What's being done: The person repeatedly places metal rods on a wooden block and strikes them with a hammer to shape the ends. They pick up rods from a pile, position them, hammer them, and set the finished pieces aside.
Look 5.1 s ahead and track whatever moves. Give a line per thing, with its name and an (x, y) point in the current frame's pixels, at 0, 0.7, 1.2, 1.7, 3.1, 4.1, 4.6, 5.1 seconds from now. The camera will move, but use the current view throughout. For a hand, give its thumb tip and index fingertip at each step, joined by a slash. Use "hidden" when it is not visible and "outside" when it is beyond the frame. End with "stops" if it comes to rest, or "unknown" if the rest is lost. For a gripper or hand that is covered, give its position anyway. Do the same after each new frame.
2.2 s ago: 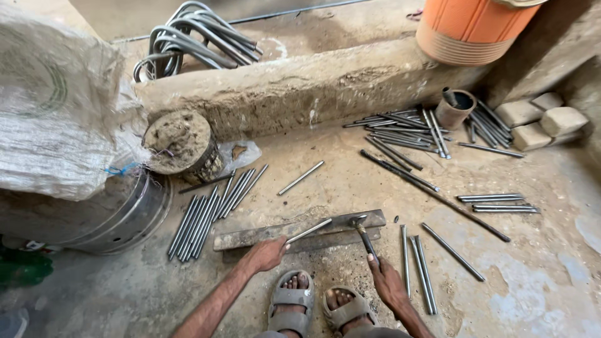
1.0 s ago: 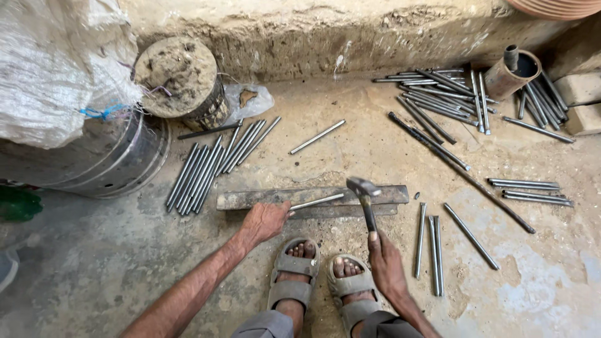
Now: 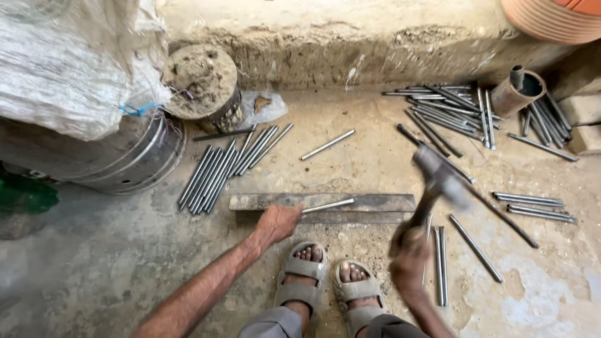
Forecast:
hammer with dark handle: (428, 199) (388, 211) (380, 216) (384, 207) (376, 204) (372, 217) (374, 197) (379, 217)
left hand: (293, 214)/(293, 214) (300, 213)/(294, 207) (305, 219)/(295, 211) (292, 218)/(292, 216) (294, 209)/(293, 208) (292, 216)/(288, 216) (295, 214)/(295, 211) (294, 224)/(297, 213)
right hand: (405, 230)/(392, 234) (391, 236)/(388, 250) (387, 235)/(380, 251) (388, 233)/(380, 241) (386, 228)/(382, 239) (383, 236)/(376, 250) (389, 220)/(381, 238) (387, 226)/(387, 238)

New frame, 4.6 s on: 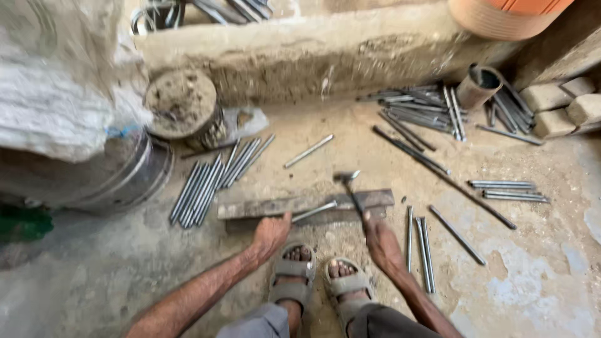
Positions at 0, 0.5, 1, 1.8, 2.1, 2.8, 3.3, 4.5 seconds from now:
hammer with dark handle: (355, 197) (364, 216) (361, 215) (349, 203) (345, 217) (353, 216) (381, 205) (350, 220)
short steel rod: (312, 212) (311, 217) (307, 248) (310, 217) (313, 226) (314, 221) (314, 224) (309, 219)
left hand: (284, 222)/(283, 219) (283, 231)/(286, 220) (299, 245)/(298, 240) (299, 228)/(295, 243) (299, 233)/(293, 249) (299, 233)/(292, 248) (299, 236)/(299, 249) (284, 235)/(285, 231)
right hand: (370, 217)/(366, 235) (371, 224)/(374, 236) (373, 233)/(374, 246) (360, 228)/(359, 227) (356, 235)/(358, 239) (368, 239)/(365, 246) (386, 229)/(381, 248) (364, 238)/(365, 251)

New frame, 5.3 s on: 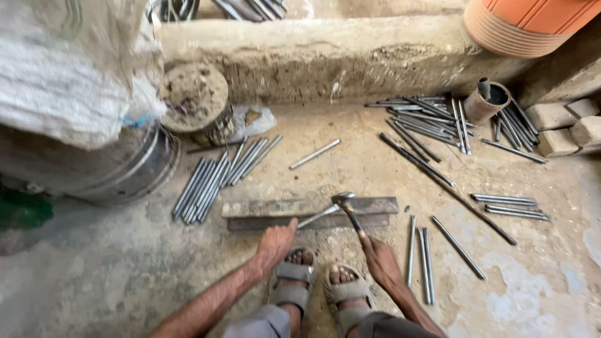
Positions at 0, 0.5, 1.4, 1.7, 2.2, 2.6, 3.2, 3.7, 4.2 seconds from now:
hammer with dark handle: (351, 216) (379, 221) (366, 265) (366, 271) (366, 271) (369, 270) (373, 264) (385, 268) (387, 274)
short steel rod: (316, 218) (315, 217) (356, 230) (407, 230) (399, 250) stops
short steel rod: hidden hidden hidden hidden hidden (232, 167) (235, 167) (284, 204) (307, 214)
left hand: (288, 231)/(289, 228) (296, 238)/(293, 228) (344, 258)/(339, 248) (351, 282)/(348, 265) (244, 183)/(235, 175) (232, 168)/(232, 165) (246, 184)/(238, 183) (270, 207)/(261, 195) (292, 222)/(287, 216)
right hand: (364, 234)/(362, 249) (387, 247)/(379, 264) (369, 271)/(375, 254) (384, 246)/(379, 258) (389, 269)/(404, 266) (371, 295)/(381, 279) (366, 282)/(380, 277) (369, 283)/(384, 287) (376, 287)/(388, 286)

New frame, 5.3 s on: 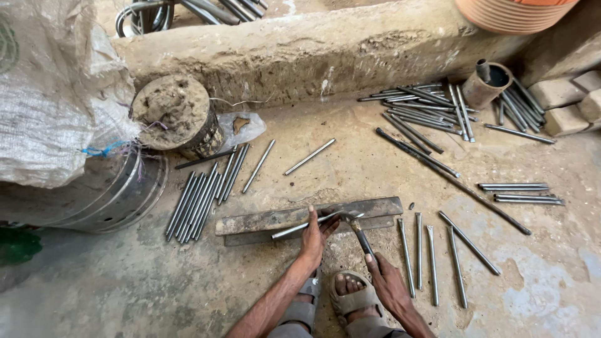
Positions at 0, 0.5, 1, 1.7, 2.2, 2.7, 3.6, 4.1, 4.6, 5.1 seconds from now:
hammer with dark handle: (361, 237) (363, 227) (361, 229) (382, 225) (377, 229) (387, 221) (422, 209) (389, 220) (374, 232) (384, 195)
short steel rod: (305, 225) (311, 232) (307, 238) (334, 220) (326, 221) (326, 221) (326, 224) (325, 223) (314, 221) (315, 220)
left hand: (312, 211)/(330, 213) (320, 222)/(314, 216) (285, 236)/(309, 235) (301, 242)/(300, 238) (302, 236)/(297, 233) (301, 235)/(297, 231) (300, 239)/(296, 237) (298, 239)/(293, 236) (294, 236)/(287, 225) (286, 232)/(283, 230)
right hand: (371, 258)/(370, 266) (368, 250)/(373, 251) (368, 250)/(375, 249) (389, 250)/(394, 250) (383, 260)/(386, 256) (398, 253)/(390, 264) (410, 246)/(398, 254) (389, 250)/(387, 261) (385, 260)/(387, 272) (398, 242)/(388, 250)

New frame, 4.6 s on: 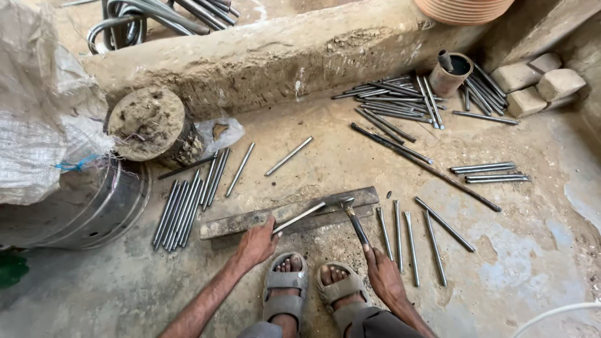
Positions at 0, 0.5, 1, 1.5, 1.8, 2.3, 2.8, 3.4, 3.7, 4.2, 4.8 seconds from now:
hammer with dark handle: (355, 223) (357, 186) (365, 179) (353, 185) (356, 219) (350, 220) (347, 218) (342, 211) (346, 219) (351, 219) (333, 209)
short steel rod: (298, 218) (300, 216) (300, 214) (310, 210) (305, 215) (304, 216) (298, 216) (294, 217) (298, 217) (291, 224) (293, 214)
left hand: (279, 234)/(272, 224) (271, 231)/(269, 229) (273, 230)/(273, 226) (281, 225)/(281, 221) (277, 229)/(275, 227) (272, 231)/(272, 226) (268, 229)/(268, 226) (267, 229)/(265, 227) (276, 237)/(273, 231) (280, 235)/(275, 230) (264, 228)/(264, 225)
right hand: (368, 248)/(372, 261) (375, 229)/(368, 238) (381, 222)/(376, 236) (369, 224)/(369, 240) (370, 241)/(370, 249) (366, 240)/(367, 251) (359, 235)/(366, 247) (357, 237)/(358, 241) (361, 243)/(363, 249) (365, 239)/(367, 251) (350, 233)/(349, 248)

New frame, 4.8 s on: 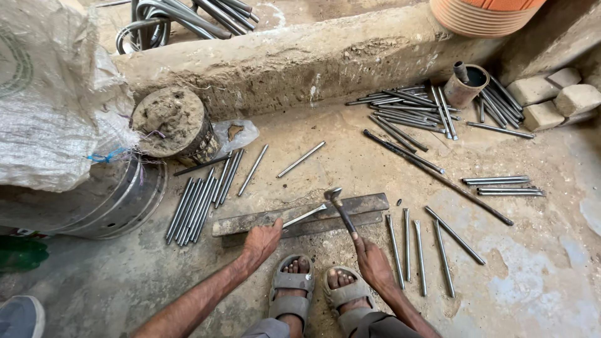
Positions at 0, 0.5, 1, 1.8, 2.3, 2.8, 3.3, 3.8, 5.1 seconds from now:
hammer with dark handle: (343, 214) (360, 191) (352, 197) (344, 222) (355, 227) (355, 230) (357, 232) (349, 231) (364, 221)
short steel rod: (302, 217) (303, 217) (304, 219) (303, 221) (308, 247) (311, 254) (314, 239) (314, 235) (319, 229)
left hand: (274, 229)/(274, 227) (272, 227)/(271, 226) (272, 229)/(273, 224) (273, 232)/(270, 232) (293, 258)/(291, 258) (303, 267)/(300, 268) (302, 249)/(309, 261) (304, 244)/(307, 258) (305, 243)/(306, 255)
right hand: (359, 238)/(357, 254) (374, 230)/(370, 246) (369, 236)/(367, 245) (362, 249)/(361, 262) (369, 254)/(367, 271) (370, 258)/(367, 273) (370, 257)/(367, 279) (366, 257)/(365, 267) (378, 248)/(374, 261)

